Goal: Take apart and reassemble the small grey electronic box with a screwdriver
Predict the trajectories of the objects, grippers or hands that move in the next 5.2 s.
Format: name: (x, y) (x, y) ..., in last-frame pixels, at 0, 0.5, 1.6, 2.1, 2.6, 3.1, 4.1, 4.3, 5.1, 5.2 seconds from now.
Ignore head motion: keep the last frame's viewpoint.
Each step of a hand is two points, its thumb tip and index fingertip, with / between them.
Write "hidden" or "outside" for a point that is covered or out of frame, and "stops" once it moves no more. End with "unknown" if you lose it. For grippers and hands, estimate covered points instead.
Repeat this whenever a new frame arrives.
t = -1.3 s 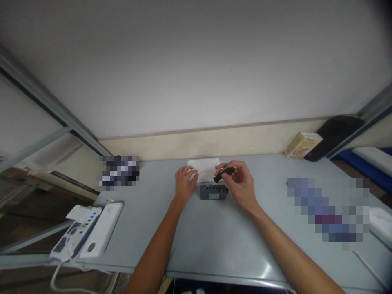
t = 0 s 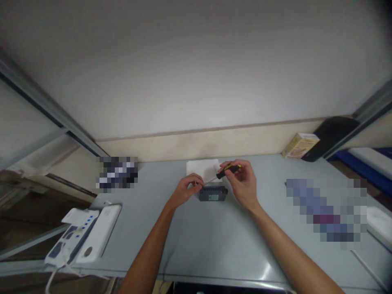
black and yellow screwdriver: (224, 173) (229, 168) (238, 168) (245, 168) (245, 167) (244, 167) (229, 169) (225, 172) stops
left hand: (202, 185)/(203, 187) (195, 175)/(197, 174) (216, 209)/(219, 189) (210, 187)/(213, 188) (210, 186)/(213, 184) (215, 190)/(219, 186) (190, 170)/(191, 170) (192, 174)/(193, 172) (201, 182)/(204, 184) (201, 183)/(205, 185)
right hand: (225, 170)/(232, 166) (233, 164)/(240, 161) (242, 160)/(247, 158) (249, 159)/(254, 157) (249, 158)/(254, 156) (248, 159)/(253, 157) (234, 164)/(239, 162) (229, 167)/(234, 165) stops

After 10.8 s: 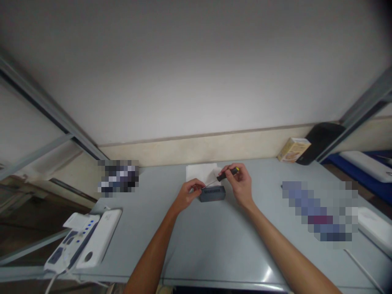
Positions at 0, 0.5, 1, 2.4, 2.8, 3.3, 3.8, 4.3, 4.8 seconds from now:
black and yellow screwdriver: (223, 176) (224, 175) (228, 171) (236, 204) (255, 202) (241, 194) (236, 192) (234, 192) (228, 193)
grey electronic box base with circuit board: (213, 194) (213, 194) (212, 193) (208, 203) (209, 205) (212, 206) (213, 206) stops
grey box cover: hidden hidden hidden (217, 203) (232, 202) (239, 206) stops
left hand: (203, 190)/(205, 189) (202, 187)/(202, 188) (192, 181)/(193, 179) (206, 207)/(208, 196) (203, 209)/(207, 200) (208, 216)/(210, 201) (209, 217)/(210, 203) (208, 216)/(210, 204) (224, 215)/(224, 201)
right hand: (226, 171)/(230, 169) (228, 169)/(232, 168) (233, 165)/(237, 164) (227, 204)/(227, 203) (245, 201)/(245, 199) (240, 188)/(247, 184) (232, 190)/(236, 186) (230, 190)/(231, 188) (230, 186)/(223, 183)

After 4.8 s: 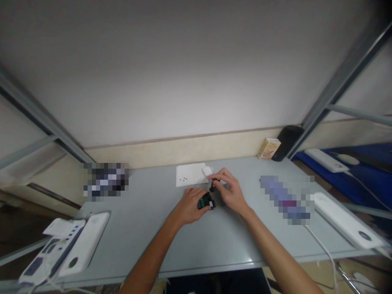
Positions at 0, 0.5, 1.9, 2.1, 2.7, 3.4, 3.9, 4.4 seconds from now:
black and yellow screwdriver: (213, 186) (211, 179) (209, 180) (212, 178) (214, 177) (214, 178) stops
left hand: (211, 208)/(211, 195) (210, 204)/(210, 190) (210, 203)/(209, 190) (210, 203)/(209, 190) (209, 203)/(209, 190) (209, 203)/(209, 189) (208, 201)/(208, 188) (206, 201)/(205, 191)
right hand: (215, 180)/(209, 178) (211, 173)/(207, 171) (209, 173)/(207, 175) (212, 172)/(208, 170) (217, 171)/(212, 168) (215, 174)/(212, 170) (214, 175)/(209, 172) (214, 174)/(213, 172)

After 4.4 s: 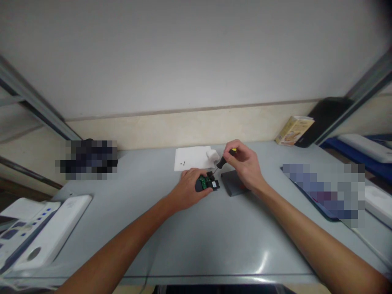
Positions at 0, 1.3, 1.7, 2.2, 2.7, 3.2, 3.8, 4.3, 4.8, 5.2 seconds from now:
right hand: (225, 153)/(224, 151) (224, 153)/(221, 144) (226, 151)/(223, 145) (219, 158)/(218, 149) (221, 156)/(220, 145) (223, 155)/(221, 145) (224, 153)/(221, 143) (222, 156)/(220, 147) (220, 156)/(220, 148) (224, 153)/(220, 145)

